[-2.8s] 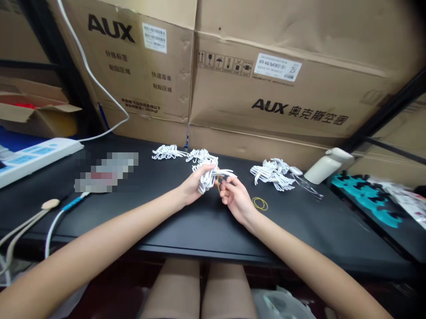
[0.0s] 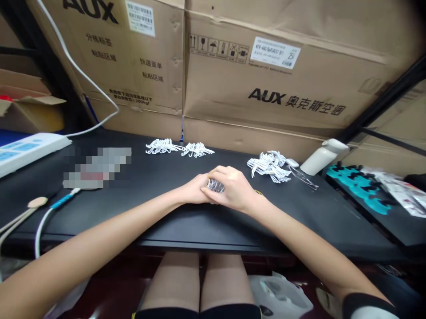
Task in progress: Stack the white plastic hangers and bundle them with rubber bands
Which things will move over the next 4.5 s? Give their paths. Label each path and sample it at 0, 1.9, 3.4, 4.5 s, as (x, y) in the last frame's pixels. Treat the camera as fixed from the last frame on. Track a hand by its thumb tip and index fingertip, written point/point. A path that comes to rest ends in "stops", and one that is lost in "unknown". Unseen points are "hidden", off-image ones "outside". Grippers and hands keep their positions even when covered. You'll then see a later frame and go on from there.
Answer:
right hand: (205, 189)/(206, 185) (220, 186)/(220, 186) stops

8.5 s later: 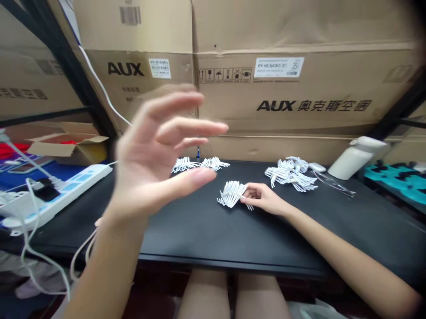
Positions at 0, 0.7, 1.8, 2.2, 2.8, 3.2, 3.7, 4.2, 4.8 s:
bundle of white plastic hangers: (232, 194) (235, 187) (240, 189) (238, 188) (237, 186) (236, 186) (235, 186) (232, 186) (238, 188)
left hand: (196, 159)/(196, 145) (231, 198)/(236, 183) (241, 195)/(238, 189) (239, 192)/(234, 193) (237, 195)/(230, 187) (237, 198)/(230, 185) (236, 200)/(232, 178) (236, 184)/(236, 181) (233, 193)/(241, 184)
right hand: (242, 201)/(243, 199) (244, 192)/(241, 187) (242, 191)/(242, 192) (242, 192)/(239, 193) (245, 188)/(244, 188) (245, 190)/(244, 193) (246, 190)/(242, 191) (245, 189)/(241, 189) (243, 193)/(242, 186)

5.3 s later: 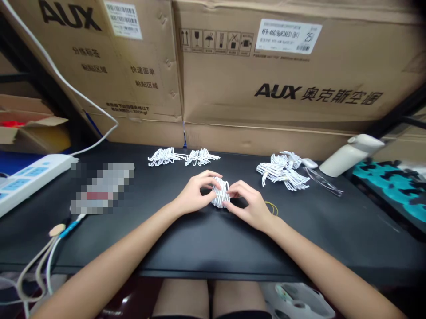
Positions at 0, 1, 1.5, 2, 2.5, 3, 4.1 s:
bundle of white plastic hangers: (221, 194) (217, 199) (217, 200) (217, 200) (216, 201) (215, 197) (230, 204)
yellow rubber band: hidden (217, 202) (217, 202) (217, 202) (217, 203) (216, 198) (234, 203)
left hand: (213, 192)/(221, 192) (100, 169)/(100, 179) (100, 173)/(102, 160) (95, 179)/(98, 160) (175, 185)/(183, 172) (209, 183)/(216, 177) (224, 213)/(226, 192)
right hand: (227, 203)/(227, 197) (227, 203)/(225, 204) (227, 205)/(225, 204) (227, 203)/(225, 204) (234, 196)/(229, 195) (228, 201)/(227, 200) (231, 234)/(263, 187)

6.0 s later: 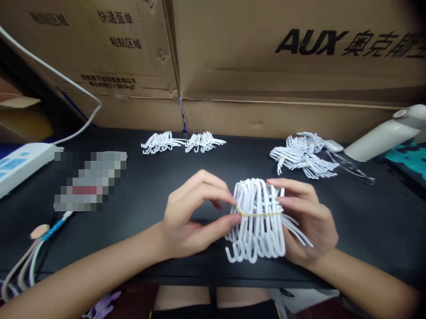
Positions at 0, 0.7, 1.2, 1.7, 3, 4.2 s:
bundle of white plastic hangers: (258, 220) (255, 218) (252, 219) (255, 228) (255, 223) (232, 170)
yellow rubber band: (258, 214) (254, 214) (254, 217) (258, 228) (259, 227) (237, 172)
left hand: (241, 218)/(239, 208) (240, 220)/(234, 227) (236, 225)/(237, 230) unknown
right hand: (270, 221)/(281, 201) (268, 219)/(273, 200) (265, 219)/(271, 200) (268, 224)/(275, 209) (270, 225)/(277, 212) (259, 171)/(250, 174)

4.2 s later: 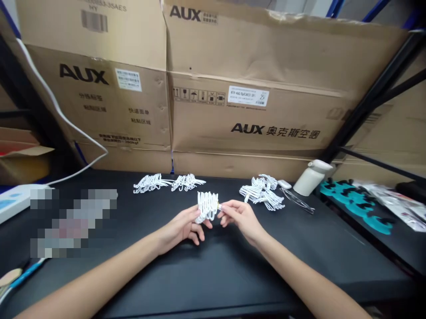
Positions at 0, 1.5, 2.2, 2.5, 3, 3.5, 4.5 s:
bundle of white plastic hangers: (208, 206) (252, 191) stops
loose bunch of white plastic hangers: (187, 183) (186, 186) (190, 200) (192, 223) (191, 220) (193, 222) (195, 221)
left hand: (204, 211)/(211, 209) (197, 194)/(196, 180) (198, 198)/(198, 193) (207, 229)/(207, 207) (186, 199)/(184, 197) (195, 208)/(192, 207) (201, 224)/(203, 213)
right hand: (224, 205)/(221, 208) (218, 208)/(214, 207) (215, 215)/(210, 211) (213, 217)/(210, 216) (207, 225)/(209, 228) (209, 225)/(208, 229) (229, 212)/(225, 215)

